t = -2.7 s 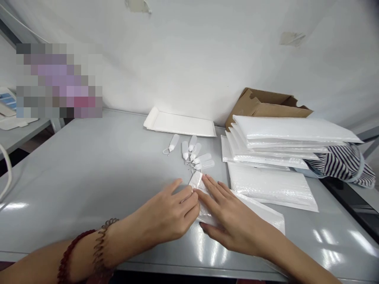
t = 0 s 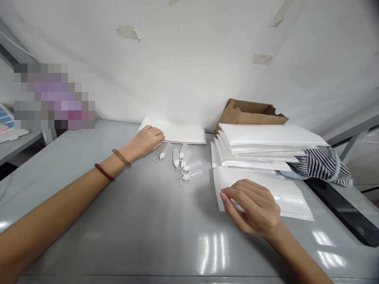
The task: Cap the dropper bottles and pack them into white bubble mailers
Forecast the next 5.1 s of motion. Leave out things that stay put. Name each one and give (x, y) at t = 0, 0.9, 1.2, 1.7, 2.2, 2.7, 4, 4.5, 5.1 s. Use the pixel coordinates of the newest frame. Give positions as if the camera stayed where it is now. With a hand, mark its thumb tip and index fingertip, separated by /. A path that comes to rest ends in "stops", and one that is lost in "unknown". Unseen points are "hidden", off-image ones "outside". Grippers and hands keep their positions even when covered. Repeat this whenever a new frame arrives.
white bubble mailer: (173, 132) (213, 201) (209, 199) (207, 200) (216, 201) (220, 194) (214, 213) (212, 227) (211, 221)
small clear dropper bottle: (165, 151) (165, 151) (165, 151) (165, 151) (165, 150) (164, 161) hidden hidden hidden
left hand: (161, 138)/(161, 142) (187, 230)/(189, 229) (168, 180)/(169, 183) (177, 196)/(185, 200) (162, 164)/(167, 160) (158, 164)/(155, 168) (174, 206)/(173, 222) (174, 184)/(183, 185) (172, 179)/(175, 179)
right hand: (225, 192)/(223, 201) (191, 237)/(188, 193) (197, 216)/(196, 180) (204, 212)/(197, 179) (212, 204)/(201, 186) (215, 198)/(205, 178) (200, 215)/(195, 189) (203, 240)/(188, 201) (202, 231)/(190, 197)

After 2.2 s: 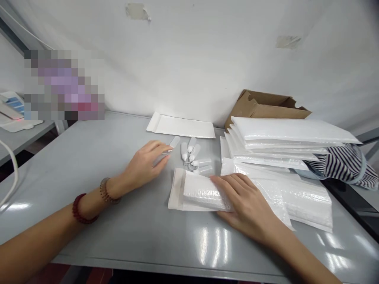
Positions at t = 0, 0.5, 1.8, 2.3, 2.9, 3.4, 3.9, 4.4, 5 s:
white bubble mailer: (228, 197) (232, 191) (226, 210) (223, 223) (222, 218) (224, 207) (220, 215) (219, 211) (220, 210)
small clear dropper bottle: (174, 144) (173, 155) hidden hidden hidden hidden hidden hidden hidden
small clear dropper bottle: (204, 169) (204, 169) (204, 169) (204, 169) (198, 171) (179, 185) hidden hidden hidden
small clear dropper bottle: (184, 151) (184, 151) (184, 151) (184, 151) (184, 151) (184, 151) (184, 151) (174, 155) (162, 156)
left hand: (171, 157)/(175, 154) (167, 157)/(164, 161) (183, 200)/(182, 215) (183, 178)/(192, 179) (182, 173)/(185, 173) (173, 178)/(169, 182) (175, 220)/(173, 233) (165, 160)/(178, 155) (167, 162)/(171, 149)
right hand: (222, 200)/(211, 181) (225, 195)/(216, 174) (210, 210)/(205, 184) (212, 234)/(197, 196) (211, 226)/(199, 192) (212, 212)/(206, 183) (205, 222)/(200, 191) (206, 219)/(202, 187) (207, 220)/(203, 187)

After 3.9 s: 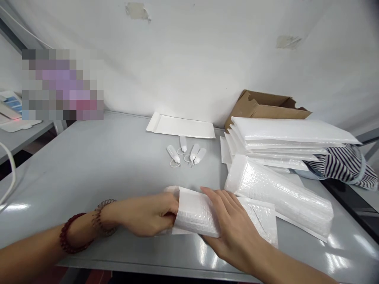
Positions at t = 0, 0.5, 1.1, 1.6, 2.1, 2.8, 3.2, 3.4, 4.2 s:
white bubble mailer: (220, 216) (219, 211) (220, 211) (221, 206) (219, 211) (220, 204) (225, 211) stops
small clear dropper bottle: (173, 153) (174, 155) (162, 157) (178, 189) hidden hidden hidden hidden hidden
left hand: (175, 221)/(172, 235) (165, 160)/(178, 155) (167, 162)/(171, 149) (179, 189)/(182, 189) unknown
right hand: (205, 223)/(200, 191) (206, 220)/(202, 188) (208, 220)/(203, 187) (210, 215)/(205, 184) (209, 219)/(203, 188) (199, 216)/(197, 192) (192, 236)/(189, 194) (192, 235)/(189, 194) (192, 231)/(185, 197)

